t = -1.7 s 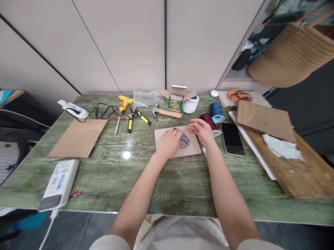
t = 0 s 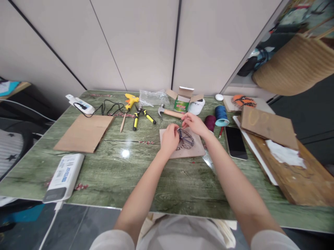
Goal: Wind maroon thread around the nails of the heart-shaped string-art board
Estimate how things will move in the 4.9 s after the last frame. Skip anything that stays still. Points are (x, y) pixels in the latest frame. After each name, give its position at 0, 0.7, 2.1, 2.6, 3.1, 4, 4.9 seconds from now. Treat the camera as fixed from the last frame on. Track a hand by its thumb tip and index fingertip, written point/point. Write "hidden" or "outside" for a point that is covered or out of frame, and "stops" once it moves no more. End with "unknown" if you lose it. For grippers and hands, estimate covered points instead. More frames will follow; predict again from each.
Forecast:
left hand: (176, 132)/(180, 128) (175, 132)/(179, 128) (176, 134)/(179, 124) (176, 136)/(180, 125) (178, 137)/(182, 128) (185, 136)/(186, 130) (182, 127)/(183, 128)
right hand: (186, 122)/(182, 121) (181, 123)/(178, 123) (180, 140)/(176, 133) (183, 144)/(179, 136) (185, 136)/(185, 124) (191, 131)/(194, 120) (194, 129)/(197, 122)

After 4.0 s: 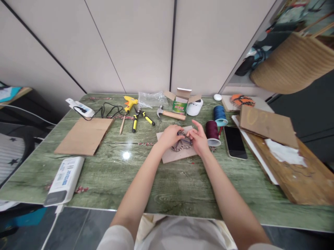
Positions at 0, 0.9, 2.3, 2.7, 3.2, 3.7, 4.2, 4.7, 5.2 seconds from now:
left hand: (183, 137)/(184, 131) (180, 128)/(181, 129) (178, 139)/(179, 140) (176, 140)/(179, 139) (176, 141)/(179, 137) (184, 141)/(182, 131) (186, 136)/(183, 133) (186, 133)/(186, 134) (184, 129)/(184, 130)
right hand: (189, 131)/(192, 121) (192, 129)/(195, 122) (185, 142)/(182, 130) (184, 144)/(177, 133) (186, 145)/(177, 134) (191, 137)/(189, 128) (188, 132)/(188, 124) (190, 131)/(190, 123) (196, 128)/(200, 123)

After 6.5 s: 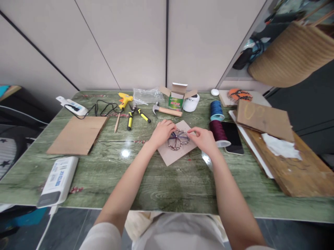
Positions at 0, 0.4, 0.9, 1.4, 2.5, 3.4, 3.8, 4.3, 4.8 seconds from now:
left hand: (175, 130)/(175, 131) (174, 133)/(174, 134) (174, 136)/(176, 135) (173, 136)/(175, 133) (182, 133)/(182, 128) (182, 128)/(183, 128) (183, 125)/(183, 126) (179, 125)/(179, 126) (178, 130)/(179, 130)
right hand: (188, 134)/(188, 134) (183, 141)/(181, 143) (183, 139)/(179, 139) (183, 143)/(179, 144) (189, 128)/(188, 128) (190, 126)/(188, 126) (189, 127)/(187, 125) (189, 128)/(186, 126) (184, 133)/(183, 133)

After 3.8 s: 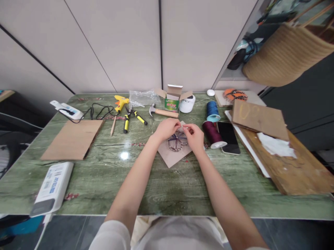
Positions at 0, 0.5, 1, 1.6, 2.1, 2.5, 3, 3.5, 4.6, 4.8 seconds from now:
left hand: (179, 126)/(180, 127) (175, 127)/(175, 127) (174, 132)/(176, 132) (171, 133)/(175, 132) (159, 125)/(163, 122) (165, 127)/(169, 125) (181, 138)/(178, 130) (179, 131)/(179, 130) (174, 126)/(175, 127) (175, 126)/(176, 126)
right hand: (185, 128)/(183, 127) (185, 130)/(182, 128) (180, 135)/(179, 135) (179, 141)/(174, 140) (181, 141)/(176, 141) (189, 135)/(184, 134) (188, 131)/(186, 128) (185, 131)/(182, 128) (181, 133)/(180, 127) (181, 133)/(180, 127)

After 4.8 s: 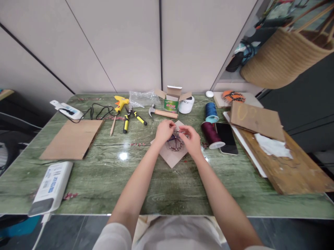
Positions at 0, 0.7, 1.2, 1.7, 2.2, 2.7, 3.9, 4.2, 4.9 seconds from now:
left hand: (174, 127)/(175, 127) (173, 130)/(174, 131) (173, 133)/(173, 132) (171, 135)/(173, 134) (170, 135)/(173, 132) (180, 139)/(180, 135) (178, 128)/(176, 129) (176, 127)/(176, 127) (173, 131)/(173, 131)
right hand: (181, 134)/(179, 128) (186, 131)/(184, 128) (183, 135)/(179, 131) (178, 138)/(175, 132) (181, 134)/(179, 130) (185, 136)/(183, 128) (195, 127)/(195, 124) (191, 129)/(188, 126) (191, 130)/(187, 128)

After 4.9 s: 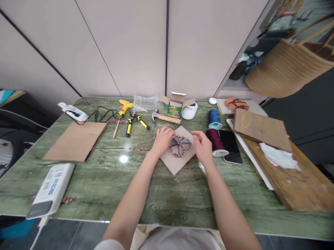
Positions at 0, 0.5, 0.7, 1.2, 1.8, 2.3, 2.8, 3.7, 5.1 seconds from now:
left hand: (175, 136)/(175, 137) (175, 139)/(176, 138) (175, 139)/(176, 138) (175, 139)/(176, 138) (170, 130)/(172, 129) (173, 135)/(175, 134) (170, 131)/(172, 131) (177, 136)/(177, 134) (178, 135)/(178, 135)
right hand: (194, 137)/(190, 134) (183, 144)/(183, 146) (183, 144)/(182, 146) (183, 147)/(180, 145) (184, 150)/(177, 147) (186, 150)/(178, 148) (188, 145)/(186, 143) (187, 139)/(187, 140) (202, 132)/(199, 130)

